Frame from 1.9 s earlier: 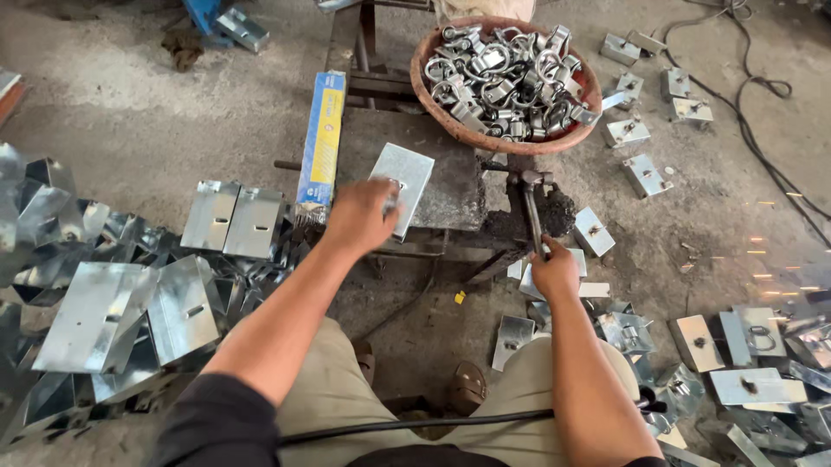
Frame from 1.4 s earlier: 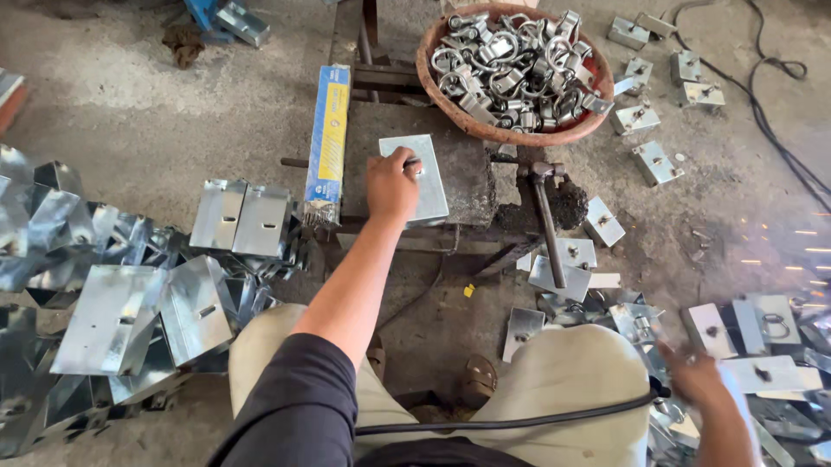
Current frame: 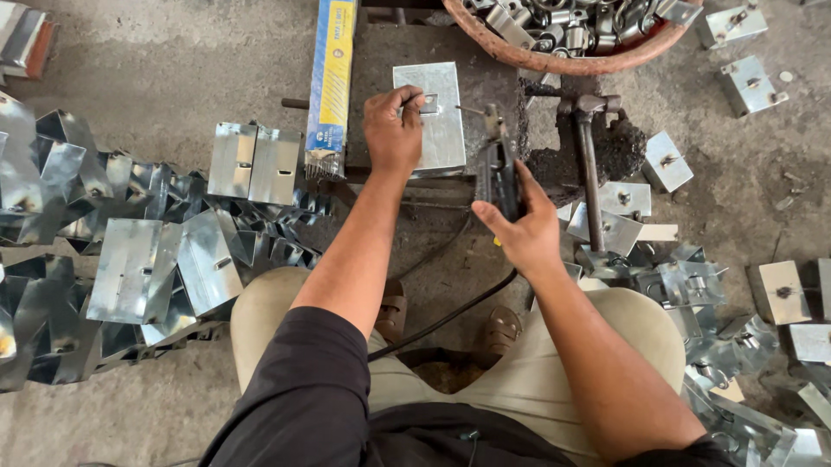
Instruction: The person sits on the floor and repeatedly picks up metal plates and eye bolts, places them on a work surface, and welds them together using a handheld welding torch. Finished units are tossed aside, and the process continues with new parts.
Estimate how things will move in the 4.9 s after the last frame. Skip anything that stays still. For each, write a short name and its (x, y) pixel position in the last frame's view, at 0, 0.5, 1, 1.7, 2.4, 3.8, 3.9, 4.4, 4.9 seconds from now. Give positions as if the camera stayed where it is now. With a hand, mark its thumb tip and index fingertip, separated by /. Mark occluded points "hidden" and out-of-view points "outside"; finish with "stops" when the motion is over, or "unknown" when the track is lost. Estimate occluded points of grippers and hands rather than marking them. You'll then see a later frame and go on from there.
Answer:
slotted metal tray plate with ring fitted: (431, 115) (431, 113) (434, 112) (432, 111) (433, 126) (452, 142) (452, 141) (459, 137) (456, 134)
welding electrode holder: (500, 169) (484, 164) (484, 164) (486, 171) (555, 162) (555, 173) (539, 186) (525, 182) (522, 179)
left hand: (420, 99)/(417, 93) (420, 98)/(419, 93) (416, 96)/(415, 90) (416, 96)/(416, 90) (447, 153)/(387, 125) (397, 187)/(394, 108) (402, 187)/(395, 107) (408, 185)/(402, 109) (408, 184)/(402, 114)
right hand: (474, 205)/(514, 162) (457, 206)/(500, 162) (455, 203)/(495, 156) (454, 205)/(490, 154) (515, 190)/(549, 148) (530, 198)/(556, 171) (514, 206)/(546, 177) (501, 212)/(528, 182) (500, 211)/(526, 181)

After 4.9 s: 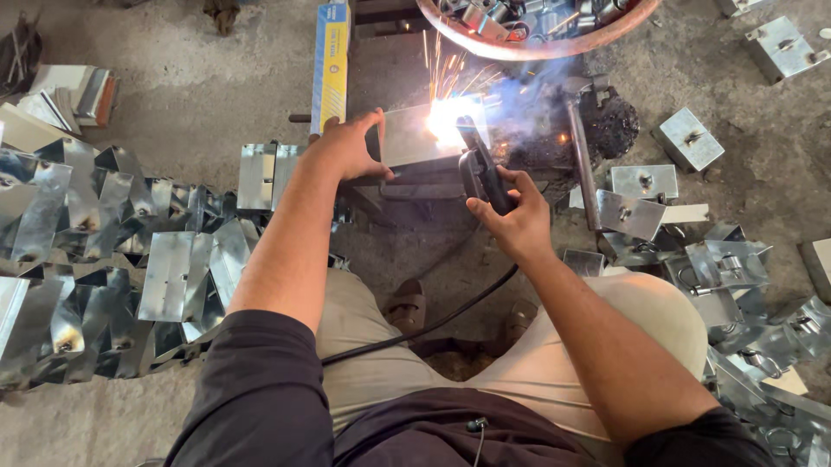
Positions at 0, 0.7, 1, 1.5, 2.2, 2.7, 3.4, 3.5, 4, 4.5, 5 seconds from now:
slotted metal tray plate with ring fitted: (431, 134) (429, 131) (427, 127) (432, 141) (432, 141) (432, 141) (432, 141) (432, 141) (432, 141) (446, 135) (432, 199)
welding electrode holder: (480, 169) (478, 168) (494, 153) (436, 203) (426, 191) (430, 189) (430, 188) (428, 190) (544, 128) (827, 331) (733, 414)
left hand: (387, 185)/(379, 121) (388, 180)/(378, 108) (390, 172)/(375, 96) (470, 307)/(476, 269) (477, 292)/(490, 254) (478, 291)/(486, 252) (474, 291)/(482, 261) (474, 291)/(480, 260) (443, 258)/(447, 215) (407, 190)/(393, 109) (469, 236)/(509, 175)
right hand: (469, 203)/(498, 173) (470, 202)/(497, 172) (491, 178)/(509, 149) (451, 236)/(442, 204) (437, 225)/(430, 193) (441, 223)/(433, 191) (440, 222)/(432, 189) (439, 220)/(431, 188) (576, 168)/(569, 127) outside/(817, 321) (762, 420)/(737, 422)

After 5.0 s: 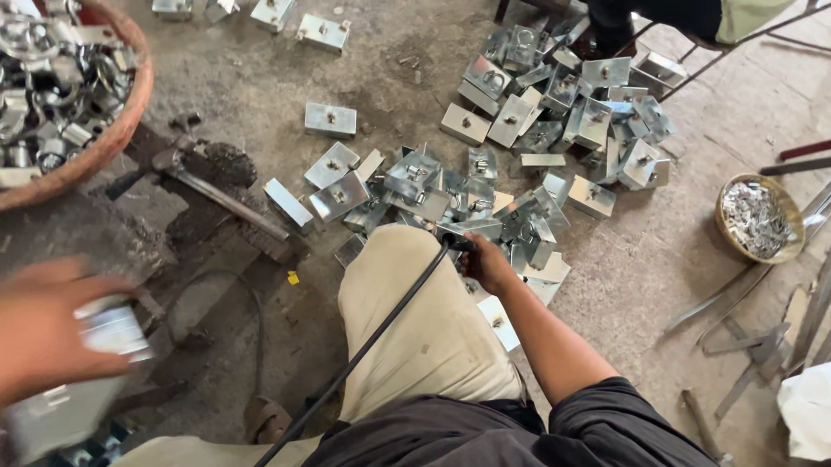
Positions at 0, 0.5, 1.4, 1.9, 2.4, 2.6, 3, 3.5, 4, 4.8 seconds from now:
slotted metal tray plate with ring fitted: (81, 376) (535, 90) hidden hidden hidden hidden hidden hidden hidden hidden
slotted metal tray plate: hidden hidden outside outside outside outside (13, 398) stops
welding electrode holder: (460, 244) (471, 244) hidden hidden (432, 241) stops
metal ring with bracket: hidden hidden hidden hidden hidden hidden hidden hidden (84, 173) (264, 336)
left hand: (164, 357)/(144, 279) (399, 257)/(389, 207) outside outside (26, 464)/(25, 466) (106, 346)/(91, 358) (73, 213)/(53, 225) (84, 148)/(67, 144) (36, 161)/(46, 168) (227, 348)/(218, 346)
right hand: (467, 232)/(463, 246) (480, 230)/(486, 244) (269, 171)/(282, 183) (191, 223)/(208, 223) (176, 274)/(188, 279) (182, 277)/(199, 282) (196, 294)/(209, 296) (191, 287)/(200, 290) (188, 271)/(196, 273) (200, 242)/(195, 233)

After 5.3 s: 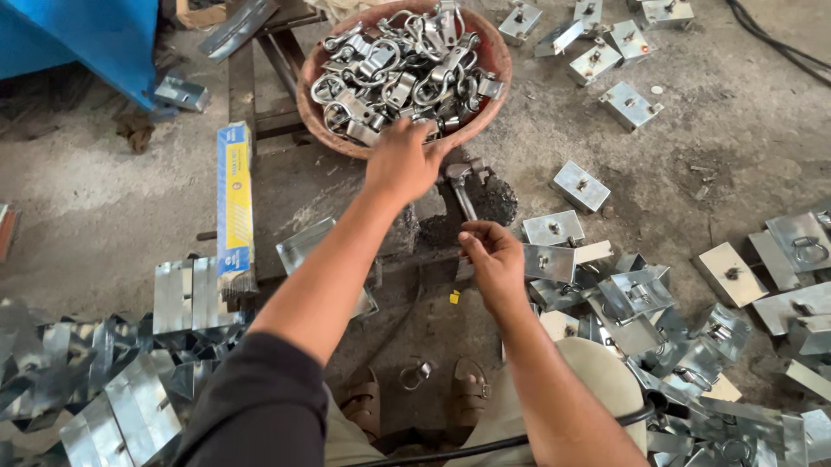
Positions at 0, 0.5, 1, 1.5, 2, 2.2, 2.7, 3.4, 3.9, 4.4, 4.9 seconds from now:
slotted metal tray plate: (318, 263) (318, 263) (318, 263) (325, 283) (325, 257) (337, 248) (309, 263) (297, 225) (314, 213) (302, 204) (304, 207)
welding electrode holder: (662, 405) (662, 405) (662, 405) (662, 405) (662, 405) (662, 405) (662, 405) (662, 405) (661, 385) (649, 261) (353, 230)
metal-handled hammer: (465, 202) (465, 202) (465, 202) (465, 202) (482, 187) (461, 181) (418, 203) (436, 212) (423, 218) stops
metal ring with bracket: hidden hidden (405, 224) (344, 241) (337, 240) (340, 230) (324, 234) (311, 211) (326, 201) (312, 195) (309, 199)
left hand: (448, 147)/(434, 137) (461, 105)/(432, 92) (399, 210)/(398, 204) (338, 216)/(338, 216) (329, 223)/(322, 203) (330, 210)/(321, 196) (311, 213)/(301, 208) (317, 215)/(308, 197) (326, 196)/(327, 193) (310, 191)/(305, 190) (300, 197)/(301, 189)
right hand: (463, 235)/(464, 228) (462, 237)/(462, 229) (436, 253)/(448, 223) (438, 253)/(446, 226) (494, 229)/(513, 212) (483, 229)/(496, 230) (468, 234)/(487, 232) (492, 238)/(508, 211) (654, 327)/(676, 344) (655, 253)/(654, 244) (422, 212)/(417, 212)

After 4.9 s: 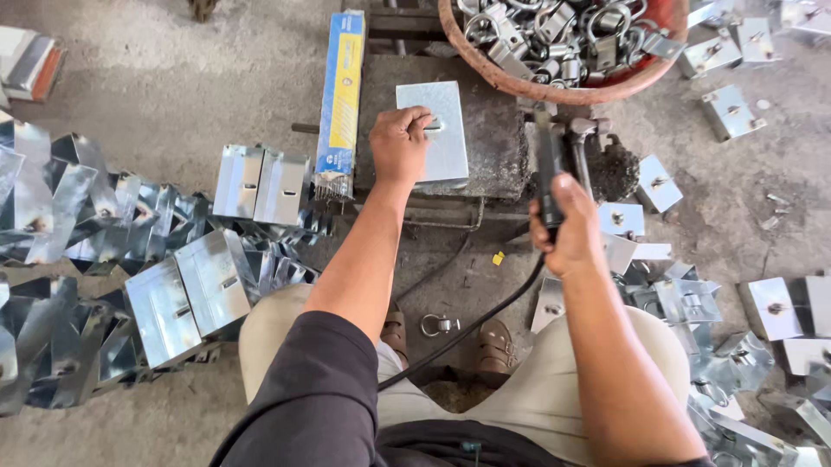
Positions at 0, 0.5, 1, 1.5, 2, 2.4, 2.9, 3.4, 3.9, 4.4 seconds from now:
slotted metal tray plate: (434, 131) (432, 130) (432, 130) (430, 129) (429, 128) (431, 129) (435, 129) (428, 134) (421, 120) (449, 123)
welding electrode holder: (548, 169) (490, 163) (481, 165) (480, 165) (478, 167) (487, 178) (516, 147) (535, 152) (575, 175) (600, 180)
metal ring with bracket: (434, 125) (431, 126) (432, 124) hidden hidden hidden (433, 124) (428, 127) (399, 112) (437, 146)
left hand: (419, 120)/(426, 112) (414, 121)/(425, 113) (419, 117)/(423, 113) (413, 123)/(422, 111) (411, 124)/(421, 113) (415, 121)/(422, 114) (419, 118)/(424, 112) (411, 135)/(382, 117) (419, 166)/(382, 147) (395, 179)/(448, 170)
right hand: (573, 172)/(550, 172) (476, 195)/(497, 169) (462, 200)/(488, 172) (459, 200)/(487, 169) (456, 202)/(485, 169) (459, 201)/(490, 168) (489, 187)/(517, 158) (503, 183)/(527, 155) (531, 189)/(554, 156) (555, 188)/(576, 159)

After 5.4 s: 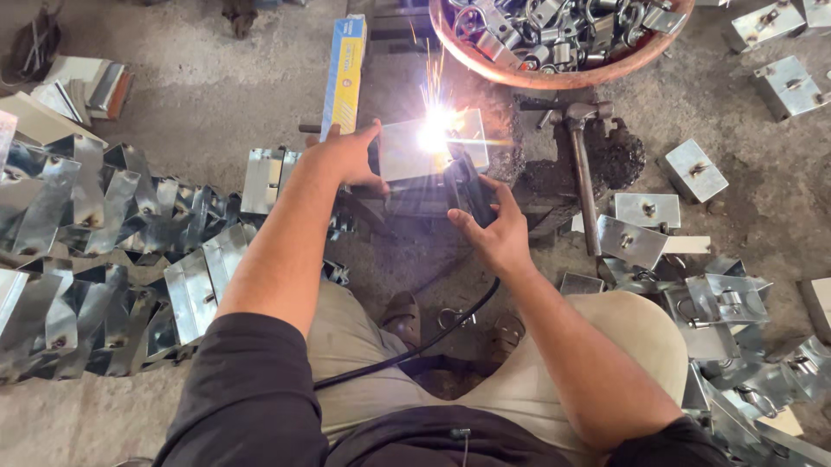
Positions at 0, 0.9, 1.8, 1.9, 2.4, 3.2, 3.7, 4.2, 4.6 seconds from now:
welding electrode holder: (467, 185) (462, 182) (494, 147) (471, 151) (410, 194) (413, 190) (417, 190) (422, 189) (461, 145)
left hand: (382, 198)/(375, 120) (387, 192)/(376, 116) (421, 229)/(403, 197) (438, 283)/(432, 252) (453, 305)/(455, 281) (454, 305)/(461, 276) (457, 305)/(462, 270) (454, 304)/(457, 275) (451, 293)/(455, 255)
right hand: (449, 214)/(482, 179) (449, 214)/(478, 179) (495, 179)/(496, 153) (470, 190)/(482, 158) (418, 226)/(416, 206) (423, 219)/(422, 198) (426, 221)/(427, 199) (431, 217)/(433, 196) (473, 186)/(484, 149)

